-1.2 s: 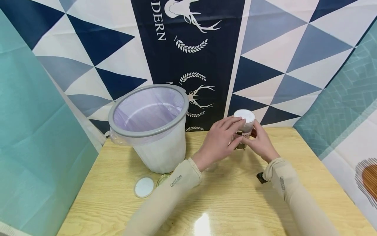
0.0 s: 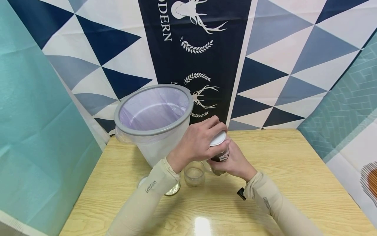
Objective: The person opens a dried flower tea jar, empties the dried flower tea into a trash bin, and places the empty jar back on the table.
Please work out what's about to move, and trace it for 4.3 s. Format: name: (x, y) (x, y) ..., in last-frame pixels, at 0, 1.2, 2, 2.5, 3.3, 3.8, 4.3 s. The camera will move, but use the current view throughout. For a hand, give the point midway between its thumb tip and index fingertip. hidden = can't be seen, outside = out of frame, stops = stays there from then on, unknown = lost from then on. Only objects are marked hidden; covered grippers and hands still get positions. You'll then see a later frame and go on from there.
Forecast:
small white jar lid: (217, 138) (213, 143) (215, 145) (214, 143) stops
left hand: (233, 137) (225, 140) (225, 140) (229, 135) (222, 135) (225, 144) (225, 144)
right hand: (216, 150) (217, 152) (222, 156) (222, 148) (225, 148) stops

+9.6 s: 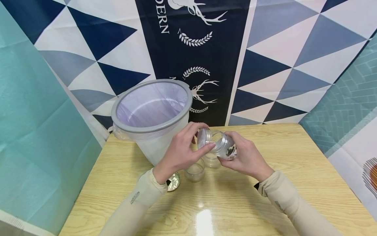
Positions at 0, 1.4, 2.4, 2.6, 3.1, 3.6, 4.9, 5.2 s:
clear plastic tea jar: (224, 146) (230, 139) (230, 138) (230, 138) (229, 120) (211, 76) (185, 67) (186, 66)
small white jar lid: (203, 139) (122, 169) (130, 175) stops
left hand: (217, 137) (133, 165) (138, 174) (138, 174) (120, 148) (123, 103) stops
right hand: (229, 148) (233, 140) (233, 140) (233, 140) (232, 122) (217, 80) (188, 67) (187, 67)

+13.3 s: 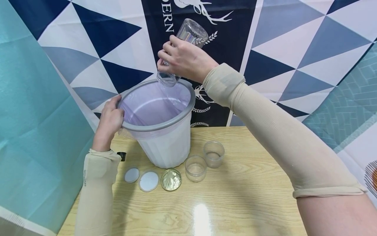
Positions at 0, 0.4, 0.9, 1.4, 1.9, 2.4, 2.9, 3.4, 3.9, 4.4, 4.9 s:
clear plastic tea jar: (181, 52) (179, 54) (176, 54) (175, 55) (175, 52) (173, 54) (173, 56) (181, 60) (184, 72) (189, 64) (204, 72)
left hand: (125, 102) (126, 102) (126, 103) (126, 103) (125, 103) (125, 103) (126, 103) (126, 102) (122, 96) (138, 92) (201, 99)
right hand: (176, 59) (174, 61) (171, 64) (174, 66) (172, 64) (172, 66) (171, 67) (174, 63) (183, 73) (186, 64) (202, 70)

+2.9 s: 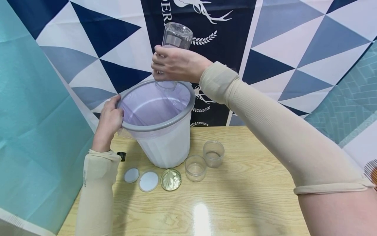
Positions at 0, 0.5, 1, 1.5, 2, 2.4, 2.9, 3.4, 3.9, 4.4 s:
clear plastic tea jar: (173, 56) (181, 59) (183, 71) (189, 64) (204, 72) (226, 80) (244, 95) (248, 110) (244, 122) (244, 132)
left hand: (125, 102) (125, 101) (121, 96) (138, 92) (200, 98) (222, 101) (239, 110) (245, 122) (243, 133) (244, 139)
right hand: (171, 66) (174, 63) (182, 73) (186, 63) (202, 70) (223, 75) (242, 89) (249, 106) (247, 120) (247, 126)

